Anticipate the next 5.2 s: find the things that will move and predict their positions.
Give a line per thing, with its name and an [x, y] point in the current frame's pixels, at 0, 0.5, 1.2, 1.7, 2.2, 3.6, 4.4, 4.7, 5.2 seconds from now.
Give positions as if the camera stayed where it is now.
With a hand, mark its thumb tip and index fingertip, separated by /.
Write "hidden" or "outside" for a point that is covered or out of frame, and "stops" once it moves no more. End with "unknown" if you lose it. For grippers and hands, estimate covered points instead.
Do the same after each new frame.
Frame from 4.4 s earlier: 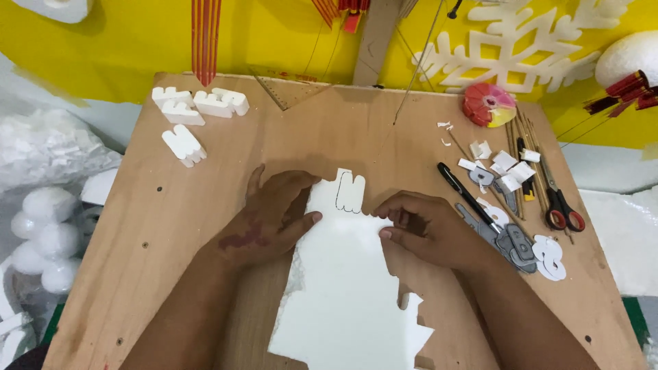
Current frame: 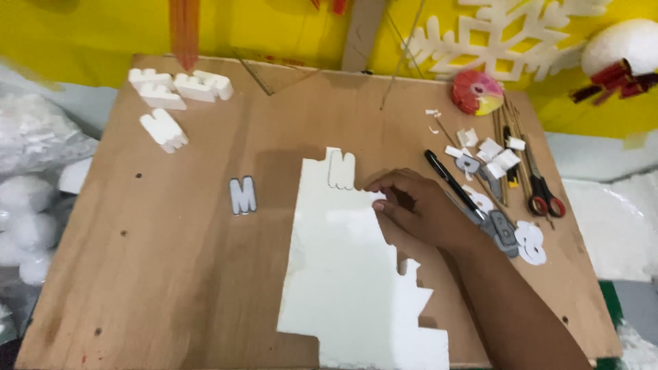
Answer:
large white foam sheet with traced letter M: [353, 275] [354, 272] [358, 270] [358, 267] [368, 274] [391, 271] [393, 264] stops
right hand: [379, 204]/[370, 191] [379, 202]/[369, 189] [384, 198]/[370, 186] [389, 195]/[373, 182] [394, 204]/[380, 189] [418, 204]/[402, 189] [417, 199]/[403, 184] stops

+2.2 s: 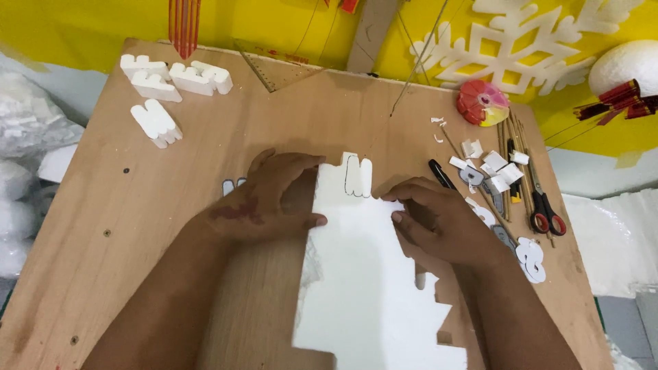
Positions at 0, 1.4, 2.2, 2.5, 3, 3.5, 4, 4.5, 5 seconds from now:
large white foam sheet with traced letter M: [366, 285] [389, 282] [392, 274] [393, 275] [392, 274] [393, 273] stops
left hand: [322, 210]/[320, 160] [336, 245]/[342, 178] [342, 236]/[346, 169] [345, 231]/[349, 170] [350, 228]/[348, 170] [342, 231]/[348, 173] stops
right hand: [396, 213]/[382, 197] [420, 213]/[405, 197] [418, 208]/[405, 192] stops

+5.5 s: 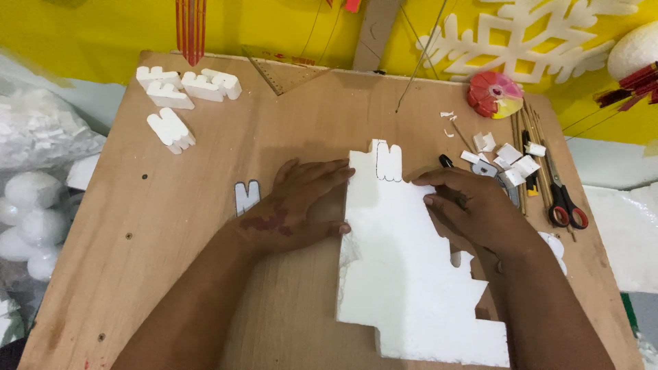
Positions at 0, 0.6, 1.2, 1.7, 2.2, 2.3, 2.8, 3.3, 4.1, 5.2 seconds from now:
large white foam sheet with traced letter M: [407, 265] [408, 263] [408, 261] [409, 260] [409, 258] [409, 258] [409, 255] [409, 254] stops
left hand: [349, 229]/[357, 169] [351, 231]/[356, 170] [356, 224]/[355, 167] [356, 223]/[354, 168] [352, 225]/[355, 168] [353, 225]/[355, 168] [353, 219]/[355, 165] [354, 221]/[356, 167] [351, 219]/[354, 166] [358, 214]/[351, 165]
right hand: [432, 199]/[419, 183] [432, 199]/[419, 180] [433, 196]/[420, 180] [432, 194]/[418, 178] [430, 194]/[417, 176] [431, 193]/[418, 176] [431, 191]/[417, 173] stops

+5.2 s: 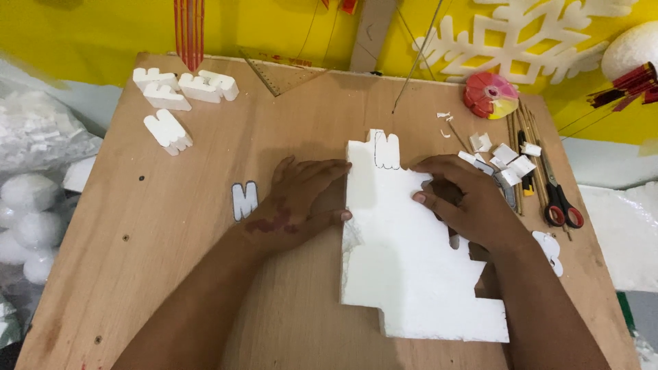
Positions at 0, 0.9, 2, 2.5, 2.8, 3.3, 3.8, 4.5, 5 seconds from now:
left hand: [355, 214]/[348, 165] [354, 229]/[351, 168] [353, 234]/[352, 173] [351, 232]/[352, 175] [352, 227]/[353, 174] stops
right hand: [417, 200]/[413, 170] [413, 213]/[412, 173] [419, 217]/[415, 174] [418, 219]/[414, 175] [419, 220]/[417, 177] [419, 220]/[417, 178] [419, 223]/[418, 181] stops

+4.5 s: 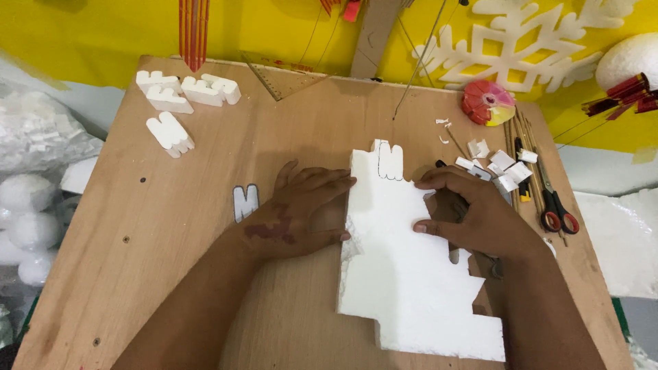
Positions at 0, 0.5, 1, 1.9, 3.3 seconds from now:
large white foam sheet with traced letter M: [406, 261] [406, 262] [401, 282] [373, 300] [386, 287]
small white foam offcut: hidden hidden hidden [342, 187] [307, 149]
left hand: [354, 236]/[354, 181] [357, 233]/[356, 179] [353, 225]/[354, 178] [339, 193]/[337, 180] [333, 244]/[339, 176]
right hand: [418, 228]/[418, 188] [420, 231]/[420, 190] [419, 238]/[419, 204] [387, 262]/[383, 226] [405, 233]/[401, 196]

